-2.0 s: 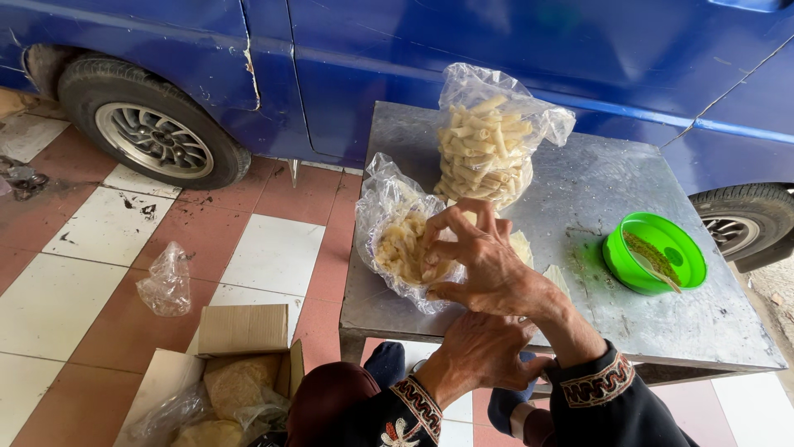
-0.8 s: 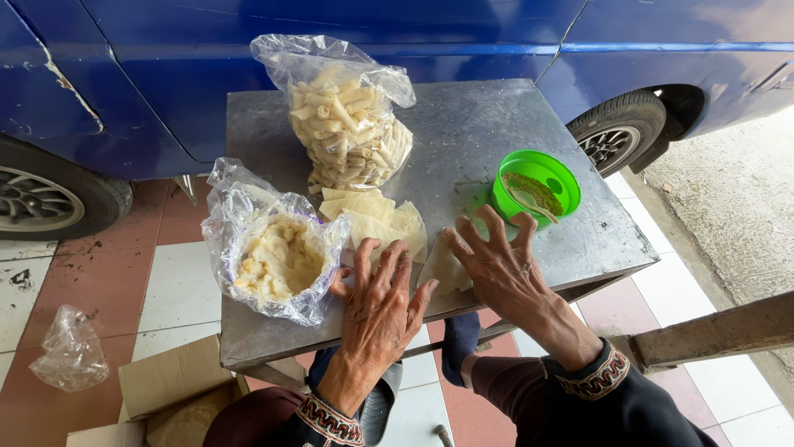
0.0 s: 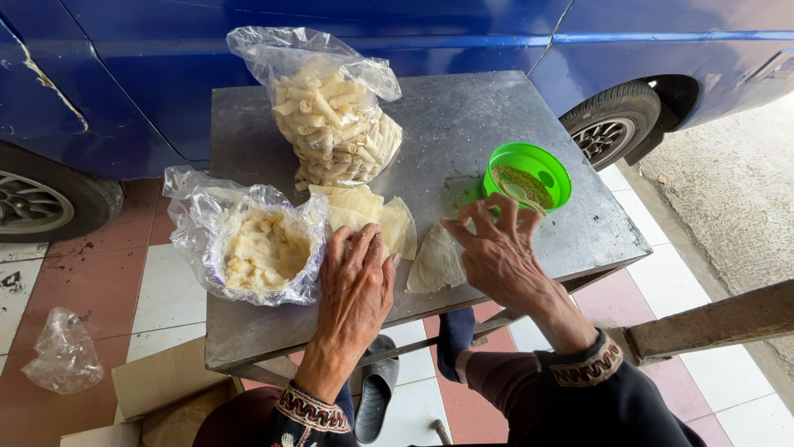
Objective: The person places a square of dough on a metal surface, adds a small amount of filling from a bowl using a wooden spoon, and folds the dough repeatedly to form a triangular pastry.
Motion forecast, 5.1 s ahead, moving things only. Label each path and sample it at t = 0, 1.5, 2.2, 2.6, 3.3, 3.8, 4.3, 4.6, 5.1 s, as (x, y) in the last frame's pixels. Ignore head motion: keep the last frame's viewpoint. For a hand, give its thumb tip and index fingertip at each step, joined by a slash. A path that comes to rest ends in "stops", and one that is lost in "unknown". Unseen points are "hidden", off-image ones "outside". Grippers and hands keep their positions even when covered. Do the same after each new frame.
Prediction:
wooden spoon: (521, 194) (527, 181) (539, 182) (540, 184) (458, 246) (465, 245) (540, 202) (521, 196) (521, 196)
thin triangular dough wrapper: (434, 263) (434, 263) (434, 263) (434, 263) (434, 263) (434, 263) (433, 252) stops
left hand: (396, 260)/(378, 232) (414, 289)/(401, 267) (416, 290)/(405, 261) (413, 285)/(399, 264) (408, 280)/(403, 272) (410, 277)/(407, 268) (414, 278)/(420, 262) (417, 278)/(420, 254) (418, 281)/(422, 253)
right hand: (473, 250)/(439, 229) (543, 185)/(542, 183) (575, 181)/(566, 184) (579, 182)/(569, 187) (490, 239)/(484, 233) (500, 239)/(492, 239) (564, 196)/(571, 187) (522, 239)/(525, 221) (448, 276)/(447, 264)

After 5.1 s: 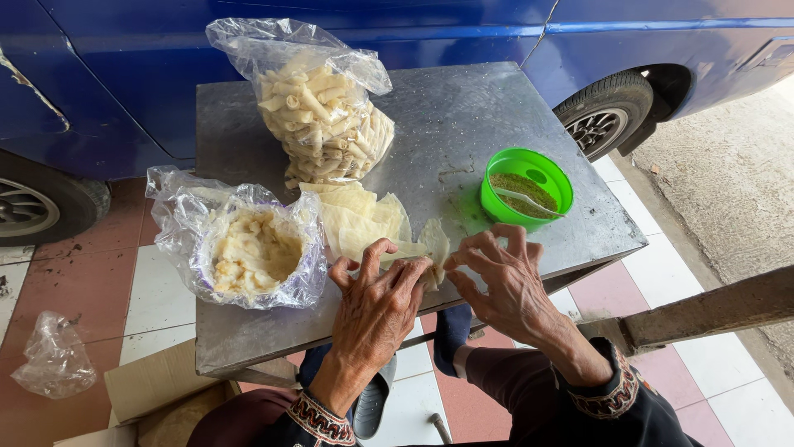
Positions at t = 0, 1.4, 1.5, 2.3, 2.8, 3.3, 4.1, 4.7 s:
left hand: (421, 288)/(425, 259) (422, 292)/(419, 256) (425, 282)/(427, 262) (424, 269)/(422, 260) (405, 264)/(410, 235) (354, 241)/(375, 211) (424, 269)/(423, 258) (425, 267)/(421, 259)
right hand: (451, 282)/(450, 269) (443, 271)/(439, 259) (442, 271)/(436, 256) (440, 258)/(438, 243) (438, 265)/(433, 254) (443, 265)/(436, 253) (440, 262)/(436, 247) (436, 264)/(431, 253)

